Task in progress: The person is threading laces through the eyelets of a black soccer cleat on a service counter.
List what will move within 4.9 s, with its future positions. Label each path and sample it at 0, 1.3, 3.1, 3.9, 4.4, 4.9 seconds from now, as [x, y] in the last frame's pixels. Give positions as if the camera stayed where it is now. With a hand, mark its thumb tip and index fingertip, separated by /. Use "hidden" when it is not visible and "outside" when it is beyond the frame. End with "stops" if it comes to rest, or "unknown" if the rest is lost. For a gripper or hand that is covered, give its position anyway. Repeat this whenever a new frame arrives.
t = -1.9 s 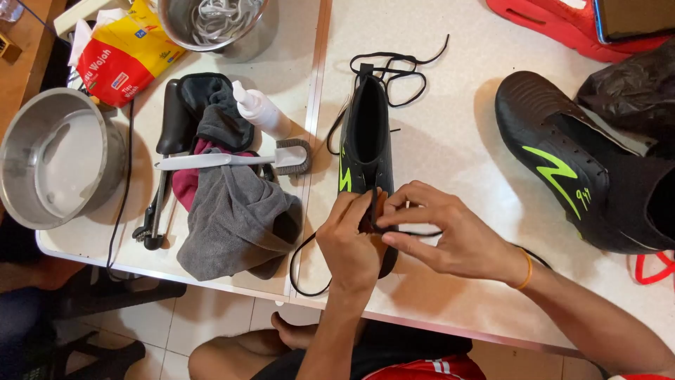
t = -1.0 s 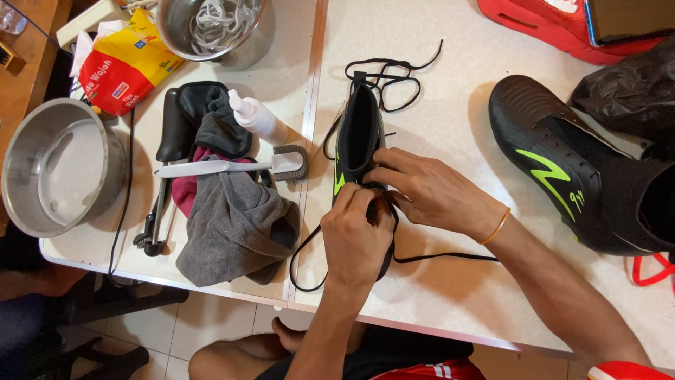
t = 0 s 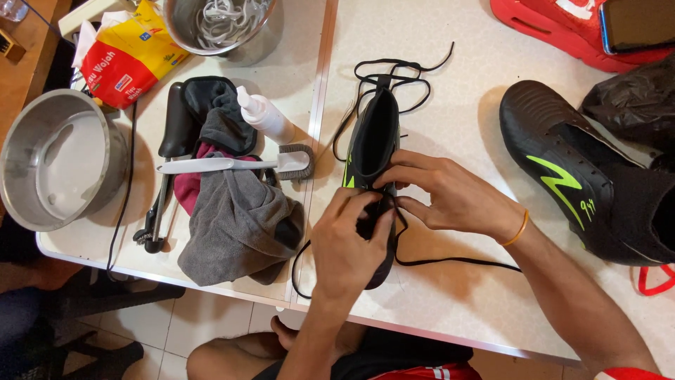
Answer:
black soccer cleat with green logo: [372, 186] [369, 188] [375, 196] stops
black shoelace: [399, 253] [363, 203] hidden [370, 199] stops
left hand: [388, 212]/[379, 201] [353, 196]/[354, 194] unknown
right hand: [395, 200]/[373, 185] [388, 216]/[376, 201] [391, 226]/[384, 209] [390, 185]/[390, 180] [384, 202]/[387, 204] [386, 202]/[384, 202]

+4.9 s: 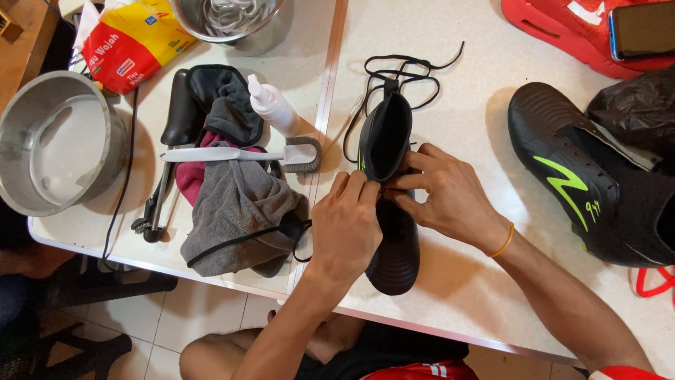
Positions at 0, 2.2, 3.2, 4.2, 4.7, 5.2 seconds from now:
black shoelace: [380, 190] [402, 199] [409, 185] [411, 226] [427, 218] [441, 211]
left hand: [369, 196]/[374, 194] [346, 212]/[347, 216] [346, 232]/[349, 244] [285, 265]/[297, 253] [417, 238]/[425, 225] [417, 221]/[424, 212]

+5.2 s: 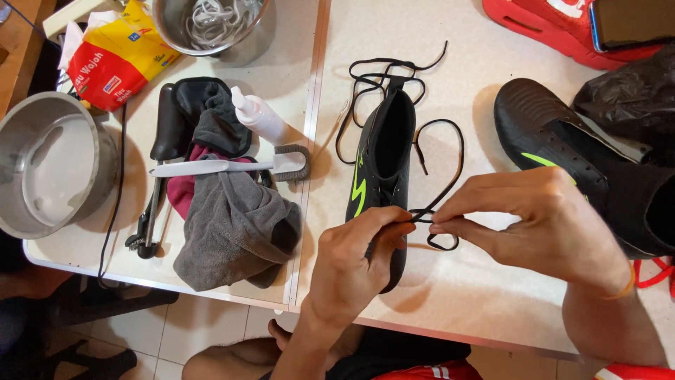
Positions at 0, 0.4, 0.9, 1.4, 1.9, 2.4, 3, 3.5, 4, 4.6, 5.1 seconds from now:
black shoelace: [422, 217] [418, 206] [413, 209] [410, 207] [418, 207] [351, 187] [298, 218] [295, 245] [295, 241] [331, 215] [373, 209]
left hand: [400, 227]/[406, 218] [383, 197]/[387, 192] [395, 203]/[389, 195] [383, 197]/[391, 193] [381, 185]/[389, 174] [314, 204]/[320, 195] [50, 328]/[45, 328] [43, 353]/[47, 348] [99, 331]/[90, 315] [323, 242]/[322, 235] [384, 198]/[381, 199]
right hand: [432, 231]/[438, 224] [431, 191]/[425, 193] [421, 193]/[418, 194] [413, 195]/[409, 193] [410, 175]/[404, 177] [381, 217]/[391, 170] [392, 171]/[389, 163] [374, 193]/[392, 175] [378, 175]/[418, 141] [380, 182]/[371, 178] [394, 178]/[387, 179]

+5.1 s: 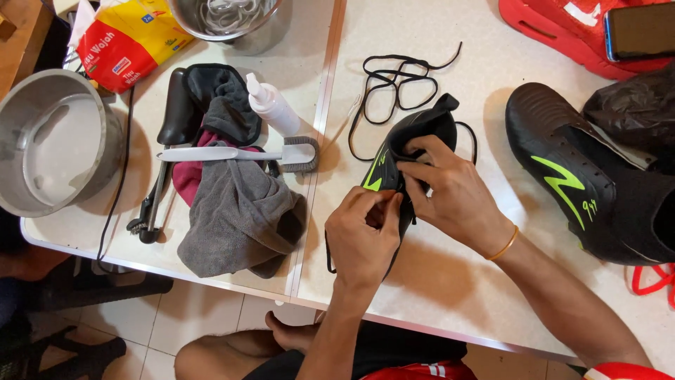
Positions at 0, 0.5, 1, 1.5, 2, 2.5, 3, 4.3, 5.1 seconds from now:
black soccer cleat with green logo: [395, 188] [379, 203] [379, 204] [379, 199] [384, 201] [389, 201] [386, 204] [382, 209] [389, 210]
black shoelace: [384, 203] [378, 216] [380, 217] [381, 205] [378, 200] [380, 201] [376, 196] [345, 202] [370, 201]
left hand: [395, 192]/[392, 193] [387, 207]/[385, 214] [387, 212]/[387, 211] [381, 204]/[372, 193] [372, 203]/[382, 193] [376, 207]/[382, 196] [369, 186]/[374, 188] [432, 268]/[449, 239] [383, 227]/[386, 218]
right hand: [406, 173]/[398, 174] [397, 190]/[385, 189] [391, 194]/[387, 193] [394, 197]/[390, 201] [387, 204]/[392, 209] [390, 200]/[393, 206] [389, 196]/[388, 203] [410, 191]/[385, 197] [403, 234]/[389, 199]

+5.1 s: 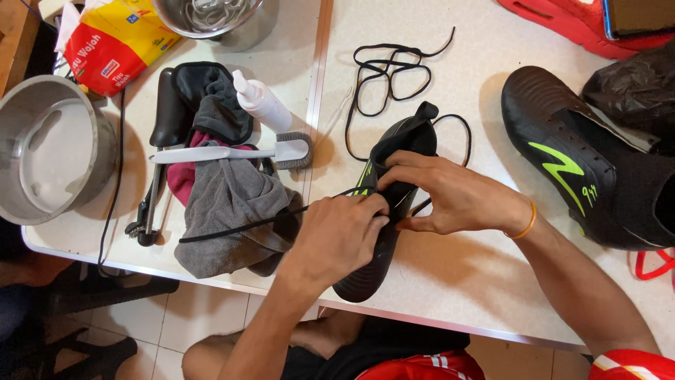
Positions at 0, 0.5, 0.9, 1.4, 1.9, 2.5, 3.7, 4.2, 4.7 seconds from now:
black soccer cleat with green logo: [384, 203] [380, 205] [379, 206] [375, 198] [380, 191] [380, 188] [391, 183] [385, 186] [376, 179]
black shoelace: [364, 194] [327, 211] [294, 217] [292, 234] [345, 196] [363, 190] [372, 178] [429, 181] [408, 178]
left hand: [378, 220]/[381, 211] [267, 225]/[282, 236] outside/[0, 254] [117, 244]/[137, 232] [379, 199]/[379, 193] [381, 192]/[384, 192] [394, 193]/[401, 192] [399, 201]/[388, 187] [391, 219]/[341, 193]
right hand: [399, 227]/[383, 192] [399, 239]/[381, 194] [410, 216]/[382, 197] [401, 203]/[387, 190] [407, 195]/[390, 191] [407, 187]/[405, 185] [413, 182]/[421, 193] [486, 196]/[487, 191] [486, 166]/[492, 162]

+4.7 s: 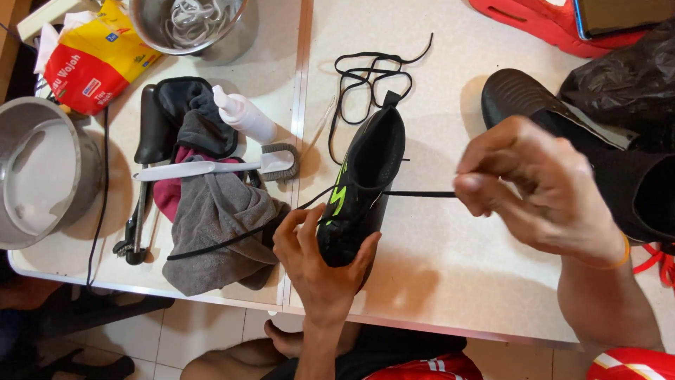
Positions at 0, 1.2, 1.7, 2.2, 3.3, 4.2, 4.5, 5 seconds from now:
black soccer cleat with green logo: [359, 192] [353, 198] [351, 206] [351, 206] [351, 206] [363, 215] [362, 216] [370, 210]
black shoelace: [386, 193] hidden [347, 200] [353, 209] [360, 123] [391, 174] [397, 189] [387, 162]
left hand: [376, 230]/[325, 208] [358, 248]/[308, 219] [291, 235]/[298, 230] [223, 286]/[234, 264] [343, 102]/[337, 63] [367, 170]/[372, 169] [373, 173]/[382, 170] [365, 170]/[374, 155]

